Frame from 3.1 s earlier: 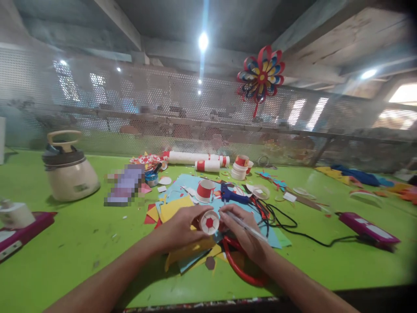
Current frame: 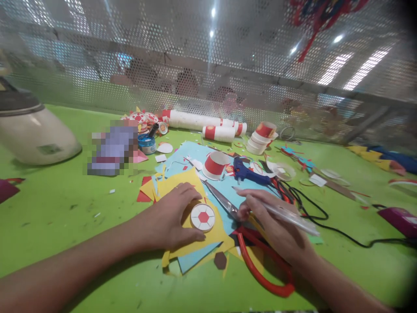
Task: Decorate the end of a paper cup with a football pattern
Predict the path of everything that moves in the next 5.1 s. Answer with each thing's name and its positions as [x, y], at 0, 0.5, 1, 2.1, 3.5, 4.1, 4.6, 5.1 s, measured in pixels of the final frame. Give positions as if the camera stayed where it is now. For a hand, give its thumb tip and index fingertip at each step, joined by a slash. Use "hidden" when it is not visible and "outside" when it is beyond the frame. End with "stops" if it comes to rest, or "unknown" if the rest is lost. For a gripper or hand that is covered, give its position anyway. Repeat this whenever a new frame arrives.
clear white pen: [279, 212] [283, 254] [280, 243] [313, 226] [277, 217] [278, 215] [269, 222] [275, 219]
scissors with red and yellow handles: [242, 223] [242, 223] [243, 218] [258, 199] [241, 202] stops
left hand: [205, 236]/[201, 207] [207, 230]/[205, 206] [204, 233]/[206, 213] [206, 233]/[207, 216] [202, 229]/[209, 189] [203, 232]/[209, 189] [203, 235]/[209, 193] [198, 226]/[211, 193]
right hand: [248, 198]/[238, 196] [261, 248]/[255, 231] [263, 237]/[259, 231] [283, 217]/[281, 208] [261, 206]/[252, 196] [259, 207]/[252, 198] [256, 213]/[246, 202] [260, 209]/[250, 200]

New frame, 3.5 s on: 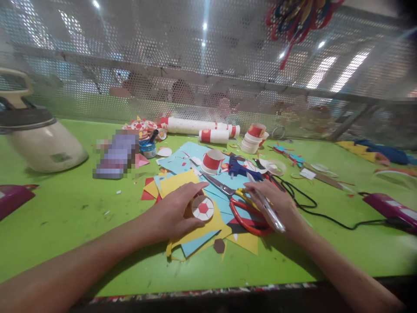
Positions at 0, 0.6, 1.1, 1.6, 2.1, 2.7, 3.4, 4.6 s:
paper cup with red football pattern: [203, 209] [203, 210] [202, 211] [203, 211] [205, 201] [212, 191] [212, 197] [215, 206]
clear white pen: [267, 205] [268, 203] [260, 209] [264, 206] [266, 203] [243, 192] [255, 200] [250, 202]
left hand: [202, 220]/[206, 185] [202, 223]/[207, 185] [202, 226]/[206, 188] [198, 218]/[208, 188] [205, 207]/[210, 182] [214, 204]/[213, 169] [209, 210]/[210, 180] [213, 218]/[219, 193]
right hand: [253, 196]/[245, 189] [252, 198]/[245, 191] [249, 203]/[239, 194] [252, 199]/[243, 191] [249, 195]/[241, 185] [221, 204]/[218, 174] [232, 199]/[227, 180] [229, 201]/[221, 189]

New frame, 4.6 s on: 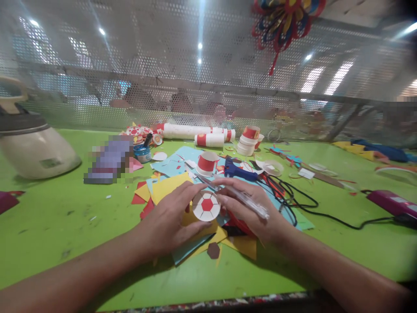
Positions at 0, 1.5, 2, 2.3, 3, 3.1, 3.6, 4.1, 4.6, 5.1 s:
left hand: [205, 219]/[211, 190] [196, 203]/[206, 187] [199, 210]/[204, 186] [201, 214]/[203, 190] [206, 220]/[202, 196] [206, 220]/[202, 196] [205, 221]/[203, 197] [205, 220]/[208, 189] [205, 219]/[208, 193] [205, 220]/[207, 194]
right hand: [220, 198]/[213, 187] [225, 191]/[218, 182] [221, 200]/[214, 188] [221, 201]/[215, 189] [221, 205]/[214, 189] stops

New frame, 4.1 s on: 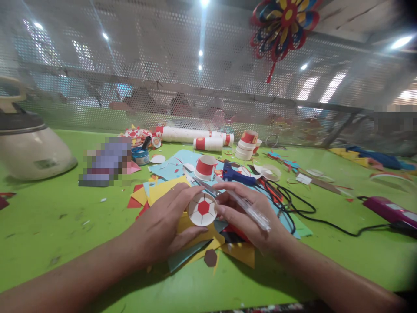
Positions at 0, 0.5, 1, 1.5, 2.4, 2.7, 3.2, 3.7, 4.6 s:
paper cup with red football pattern: [203, 208] [203, 209] [202, 209] [203, 210] [202, 213] [205, 212] [205, 216] stops
clear white pen: [245, 206] [245, 207] [245, 207] [245, 212] [243, 210] [245, 207] [245, 206] [239, 200] [237, 204]
left hand: [202, 225]/[206, 194] [203, 225]/[206, 198] [203, 226]/[205, 199] [202, 229]/[203, 198] [206, 233]/[205, 204] [205, 232]/[212, 195] [205, 237]/[209, 206] [207, 237]/[205, 206] [207, 239]/[206, 209]

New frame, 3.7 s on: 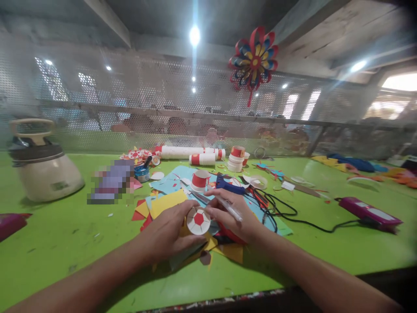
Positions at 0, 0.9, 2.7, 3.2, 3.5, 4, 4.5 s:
clear white pen: [225, 204] [224, 208] hidden [224, 222] [224, 221] [221, 214] [224, 215]

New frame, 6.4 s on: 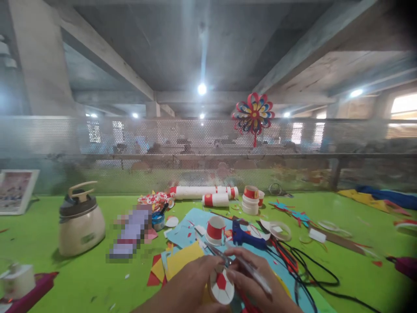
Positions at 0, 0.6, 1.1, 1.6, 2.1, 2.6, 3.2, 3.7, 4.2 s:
paper cup with red football pattern: [222, 283] [216, 281] [212, 279] [207, 269] [205, 278] [206, 277] [205, 278] [205, 278] [211, 282]
clear white pen: [251, 272] [252, 268] [253, 265] [255, 228] [254, 246] [251, 253] [247, 258] [247, 258] [240, 275]

